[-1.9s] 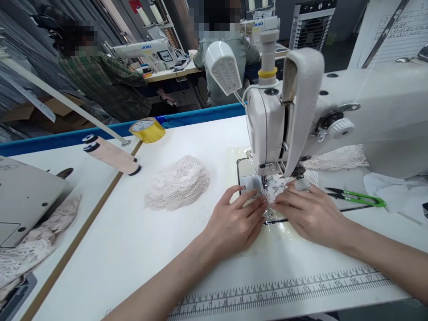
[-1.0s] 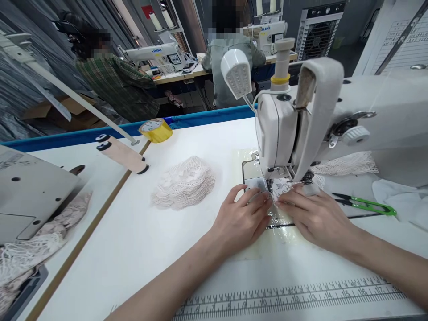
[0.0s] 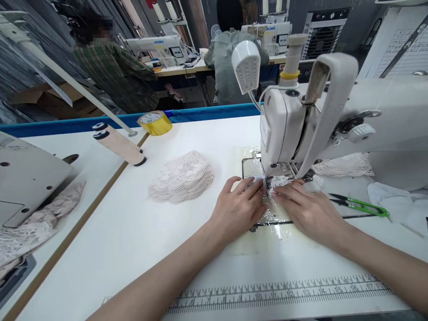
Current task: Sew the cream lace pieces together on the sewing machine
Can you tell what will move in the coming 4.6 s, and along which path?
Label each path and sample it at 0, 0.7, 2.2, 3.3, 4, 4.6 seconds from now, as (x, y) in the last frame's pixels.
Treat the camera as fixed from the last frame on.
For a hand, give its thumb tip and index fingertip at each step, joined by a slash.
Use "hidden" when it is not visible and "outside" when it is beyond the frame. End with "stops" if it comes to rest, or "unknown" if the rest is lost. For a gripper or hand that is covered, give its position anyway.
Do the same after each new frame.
cream lace piece: (277, 183) (270, 178) (228, 271) (182, 164) (186, 174) (188, 175)
left hand: (267, 203)/(268, 191) (267, 198)/(264, 183) (181, 278)/(174, 273) (148, 174)/(149, 174) (151, 194)/(154, 192) (155, 194)/(158, 196)

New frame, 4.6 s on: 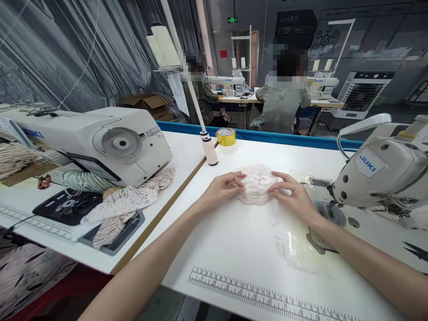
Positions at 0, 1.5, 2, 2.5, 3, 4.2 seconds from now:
cream lace piece: hidden outside (369, 241) (353, 263) (350, 259) (362, 264)
left hand: (244, 188)/(243, 190) (335, 226)/(345, 224) (339, 232)/(329, 238) (346, 243)/(338, 240) (339, 237)/(335, 237) (347, 243)/(356, 248)
right hand: (272, 192)/(268, 191) (390, 196)/(387, 197) (365, 269)/(370, 281) (353, 246)/(344, 240) (360, 244)/(351, 234) (366, 253)/(360, 245)

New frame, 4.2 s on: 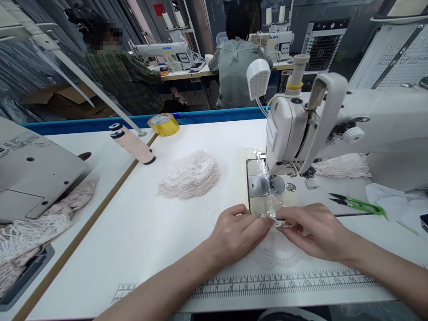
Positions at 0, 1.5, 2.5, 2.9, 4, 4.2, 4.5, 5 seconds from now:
cream lace piece: (276, 239) (276, 242) (279, 244) (285, 244) (286, 219) (285, 216) (283, 212) (285, 210)
left hand: (266, 222)/(272, 224) (267, 224)/(273, 226) (269, 228)/(274, 223) (268, 226)/(281, 223) (279, 215)/(283, 201) (280, 214)/(281, 197) (283, 215)/(278, 195) (286, 216)/(278, 195)
right hand: (284, 226)/(277, 220) (285, 228)/(280, 225) (292, 226)/(280, 229) (287, 246)/(286, 246) (287, 198)/(283, 191) (284, 201)/(281, 189) (282, 197)/(280, 186) (284, 196)/(280, 186)

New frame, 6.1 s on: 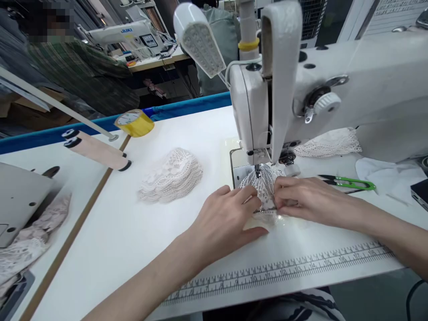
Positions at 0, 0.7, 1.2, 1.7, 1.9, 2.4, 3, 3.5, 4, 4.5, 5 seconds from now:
cream lace piece: (265, 186) (267, 179) (264, 186) (263, 190) (264, 188) (262, 179) (262, 177) (259, 176) (258, 170) (256, 169) (254, 166)
left hand: (264, 219)/(258, 208) (257, 188)/(251, 198) (260, 199)/(255, 212) (256, 210)/(266, 200) (257, 205)/(266, 194) (254, 191)/(262, 183) (257, 189)/(262, 193) (264, 207)/(266, 191) (262, 199)/(263, 186) (260, 198)/(263, 186) (261, 193)/(261, 181)
right hand: (279, 208)/(284, 211) (278, 182)/(268, 181) (277, 193)/(268, 195) (286, 197)/(270, 197) (288, 191)/(268, 192) (276, 183)/(267, 182) (270, 186)/(264, 185) (272, 189)/(266, 191) (269, 187)/(264, 182) (270, 190)/(261, 186) (268, 188)/(261, 178)

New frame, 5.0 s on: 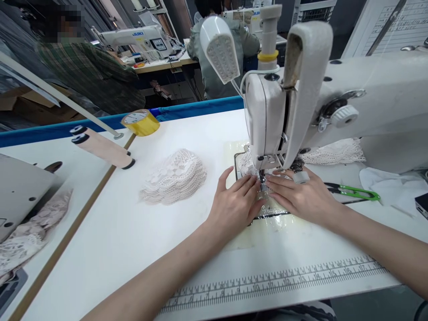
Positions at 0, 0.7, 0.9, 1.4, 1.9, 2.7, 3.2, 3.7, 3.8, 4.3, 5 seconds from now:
cream lace piece: (259, 170) (265, 195) (264, 203) (268, 198) (268, 198) (269, 190) (269, 190) (267, 186) (266, 186) (263, 180) (257, 173)
left hand: (266, 198)/(265, 186) (255, 195)/(254, 190) (257, 195)/(263, 187) (265, 205)/(265, 189) (265, 204)/(265, 188) (262, 209)/(268, 196) (258, 207)/(268, 197) (257, 200)/(265, 190) (256, 198)/(264, 189) (266, 213)/(268, 197) (264, 205)/(263, 190)
right hand: (273, 193)/(266, 182) (284, 190)/(271, 192) (282, 196)/(266, 194) (278, 192)/(270, 187) (277, 191)/(270, 182) (282, 198)/(272, 200) (280, 203)/(272, 204) (279, 197)/(270, 198) (279, 197)/(269, 197) (279, 198)/(269, 198) (272, 193)/(268, 187)

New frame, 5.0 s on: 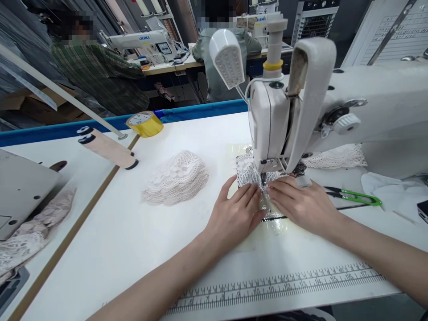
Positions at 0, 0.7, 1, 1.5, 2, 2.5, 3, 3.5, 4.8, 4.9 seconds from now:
cream lace piece: (259, 176) (253, 170) (258, 207) (270, 235) (277, 235) (280, 239) (293, 268) (286, 230) (279, 209) (279, 209)
left hand: (266, 208)/(265, 193) (263, 205)/(257, 189) (277, 244)/(271, 235) (254, 201)/(254, 203) (260, 209)/(263, 213) (261, 212)/(265, 215) (284, 252)/(280, 253) (268, 211)/(272, 207) (275, 215)/(271, 196) (275, 214)/(271, 196)
right hand: (274, 196)/(270, 190) (286, 193)/(271, 186) (280, 221)/(268, 231) (287, 210)/(277, 216) (278, 211)/(270, 204) (282, 212)/(271, 210) (292, 243)/(292, 252) (277, 193)/(274, 194) (277, 190)/(270, 180) (277, 190)/(271, 180)

